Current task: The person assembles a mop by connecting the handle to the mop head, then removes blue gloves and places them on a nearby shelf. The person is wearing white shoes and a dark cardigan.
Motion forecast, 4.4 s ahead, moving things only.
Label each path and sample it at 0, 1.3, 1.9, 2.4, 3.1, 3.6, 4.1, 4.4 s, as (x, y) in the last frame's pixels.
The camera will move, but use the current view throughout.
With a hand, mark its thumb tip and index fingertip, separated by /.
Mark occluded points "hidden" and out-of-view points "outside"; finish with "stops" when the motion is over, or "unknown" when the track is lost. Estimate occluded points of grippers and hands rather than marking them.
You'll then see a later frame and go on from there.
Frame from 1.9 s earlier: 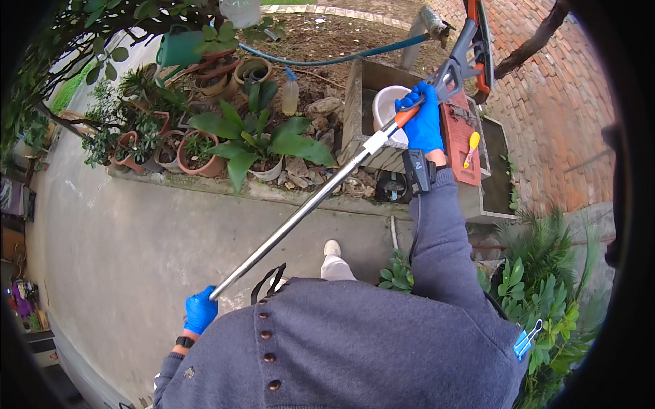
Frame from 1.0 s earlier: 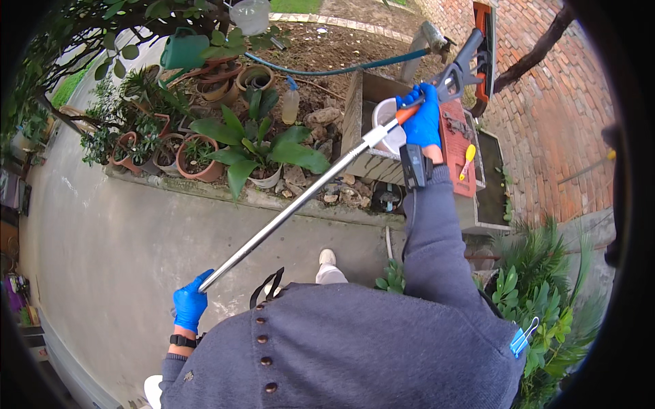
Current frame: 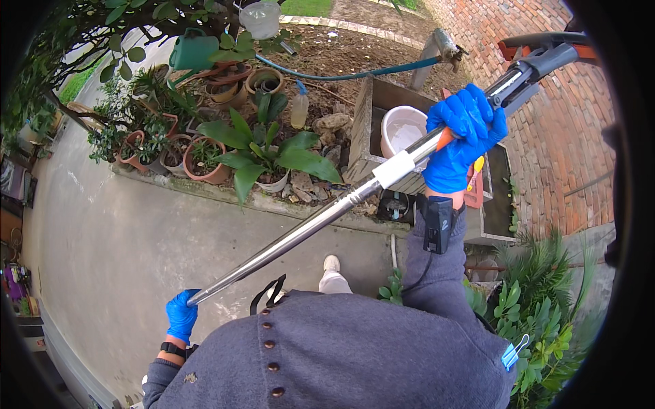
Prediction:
sponge mop with steel handle: (372, 185) (307, 246) (303, 243) (302, 242) (301, 242) (300, 244) (300, 240) (303, 231)
left hand: (193, 301)/(197, 294) (212, 368)/(211, 365) (209, 360)/(212, 359) (207, 360)/(210, 357) (203, 363)/(203, 362) (198, 365)/(199, 361) (190, 362)/(195, 360) (163, 343)/(169, 332)
right hand: (502, 110)/(487, 119) (336, 191)/(335, 198) (340, 203)/(328, 201) (335, 193)/(329, 198) (332, 193)/(328, 197) (332, 195)/(327, 199) (332, 207)/(320, 205) (350, 187)/(330, 184)

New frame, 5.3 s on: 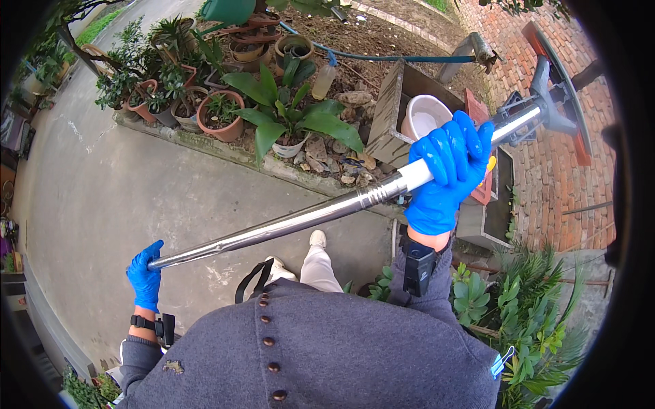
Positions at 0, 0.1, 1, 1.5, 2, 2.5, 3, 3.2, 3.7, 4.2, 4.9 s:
sponge mop with steel handle: (387, 190) (390, 191) (402, 192) (382, 181) (331, 201) (317, 197) (318, 200) (319, 199) (320, 199) (327, 195) (329, 194)
left hand: (155, 259)/(157, 245) (154, 257)/(157, 244) (142, 249)/(141, 237) (191, 286)/(196, 276) (215, 318)/(214, 317) (207, 318)/(208, 313) (197, 317)/(209, 320) (197, 315)/(202, 310) (195, 314)/(201, 310) (204, 318)/(207, 316) (212, 319)/(214, 317)
right hand: (491, 124)/(477, 155) (495, 127)/(481, 159) (502, 134)/(489, 163) (432, 124)/(430, 145) (349, 173)/(348, 176) (335, 169)/(323, 172) (339, 165)/(339, 180) (335, 165)/(337, 180) (337, 165)/(338, 181) (345, 163)/(343, 177) (351, 161)/(349, 176)

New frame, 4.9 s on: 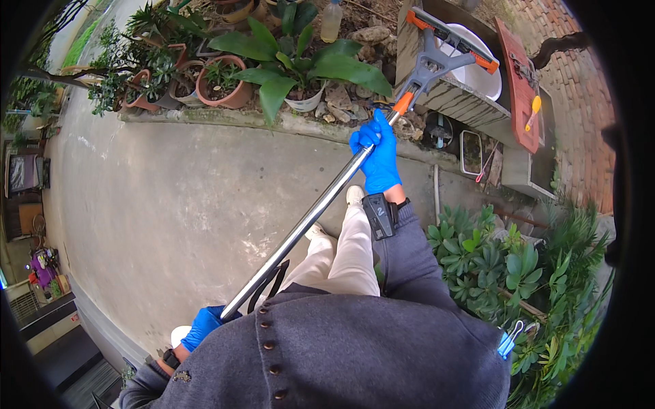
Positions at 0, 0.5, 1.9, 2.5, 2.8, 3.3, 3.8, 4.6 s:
sponge mop with steel handle: (357, 161) (361, 151) (359, 171) (353, 172) (346, 174) (346, 179) (353, 174) (353, 152)
left hand: (240, 323)/(243, 319) (232, 328)/(235, 326) (230, 325)/(233, 325) (222, 320)/(225, 323) (221, 315)/(223, 320) (231, 306)/(232, 314) (221, 309)/(222, 319) (226, 301)/(220, 314)
right hand: (379, 112)/(380, 132) (387, 106)/(388, 127) (383, 124)/(354, 127) (372, 133)/(368, 151) (353, 141)/(354, 152) (354, 145)/(359, 166) (382, 155)/(384, 126) (363, 149)/(363, 147)

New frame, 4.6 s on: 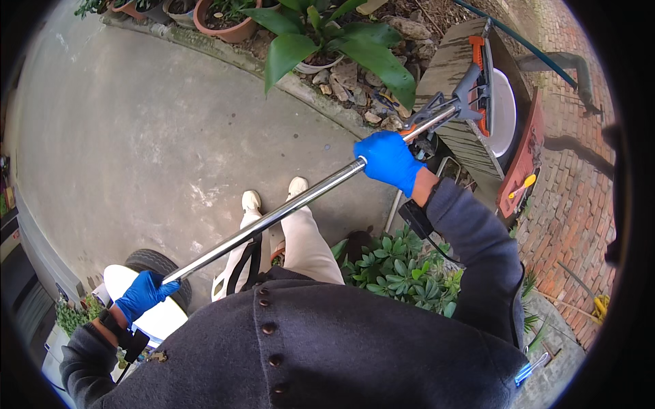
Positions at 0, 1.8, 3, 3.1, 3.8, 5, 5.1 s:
sponge mop with steel handle: (357, 166) (322, 183) (322, 184) (322, 187) (320, 178) (325, 176) (320, 173)
left hand: (177, 285)/(168, 294) (154, 284)/(143, 278) (152, 273)/(136, 269) (153, 273)/(136, 269) (150, 260)/(132, 258) (144, 253)/(128, 247) (142, 251)/(125, 244)
right hand: (364, 160)/(366, 159) (328, 180)/(331, 178) (334, 194)/(340, 189) (336, 200)/(344, 194) (325, 169)/(330, 169) (332, 180)/(340, 171) (329, 179)/(336, 171)

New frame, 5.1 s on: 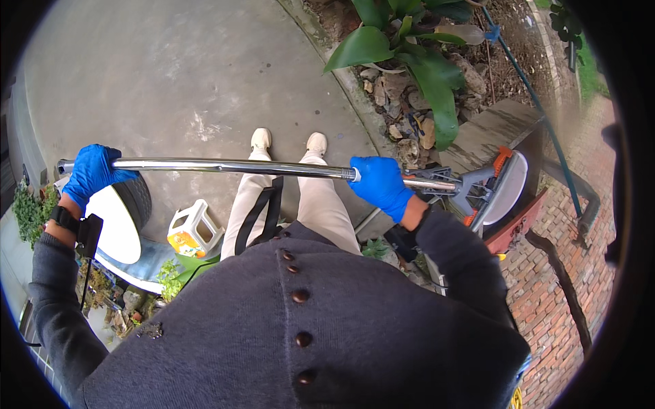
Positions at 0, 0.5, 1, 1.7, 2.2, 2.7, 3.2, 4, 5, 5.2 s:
sponge mop with steel handle: (349, 174) (341, 179) (348, 187) (350, 172) (350, 173) (352, 157) (365, 154) (354, 257) hidden hidden
left hand: (133, 173)/(116, 159) (135, 173)/(120, 164) (136, 175)/(124, 161) (135, 158)/(117, 149) (140, 171)/(123, 162) (140, 141)/(121, 129) (123, 131)/(108, 117) (171, 146)/(198, 75) (64, 246)/(45, 151) unknown
right hand: (349, 180)/(359, 176) (344, 206)/(360, 201) (353, 207)/(367, 208) (353, 194)/(366, 196) (355, 174)/(361, 176) (402, 176)/(409, 168) (448, 174)/(432, 155) (532, 346)/(565, 293) unknown

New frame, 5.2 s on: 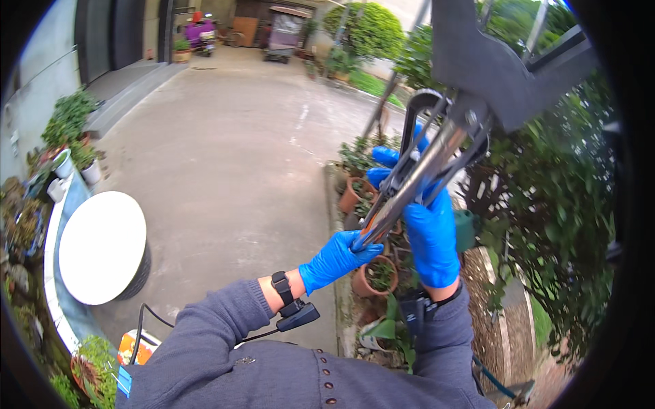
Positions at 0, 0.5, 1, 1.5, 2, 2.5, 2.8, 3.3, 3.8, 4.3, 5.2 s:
sponge mop with steel handle: (357, 245) (204, 155) (191, 133) (201, 117) (201, 120) (201, 117) (201, 119) (202, 117) (213, 93) (208, 84) (205, 80)
left hand: (378, 249)/(375, 250) (231, 142)/(235, 154) (198, 113)/(207, 121) (208, 106)/(210, 109) (211, 110)/(214, 115) (211, 109)/(205, 116) (214, 113)/(209, 119) (212, 113)/(210, 119) (218, 105)/(219, 104) (207, 89)/(205, 89) (205, 86)/(203, 87)
right hand: (401, 203)/(413, 142) (212, 33)/(212, 34) (185, 46)/(184, 48) (196, 60)/(194, 61) (202, 66)/(201, 67) (202, 66)/(200, 68) (204, 66)/(201, 68) (205, 65)/(203, 67) (224, 36)/(223, 39) (242, 25)/(235, 28) (239, 22)/(232, 26)

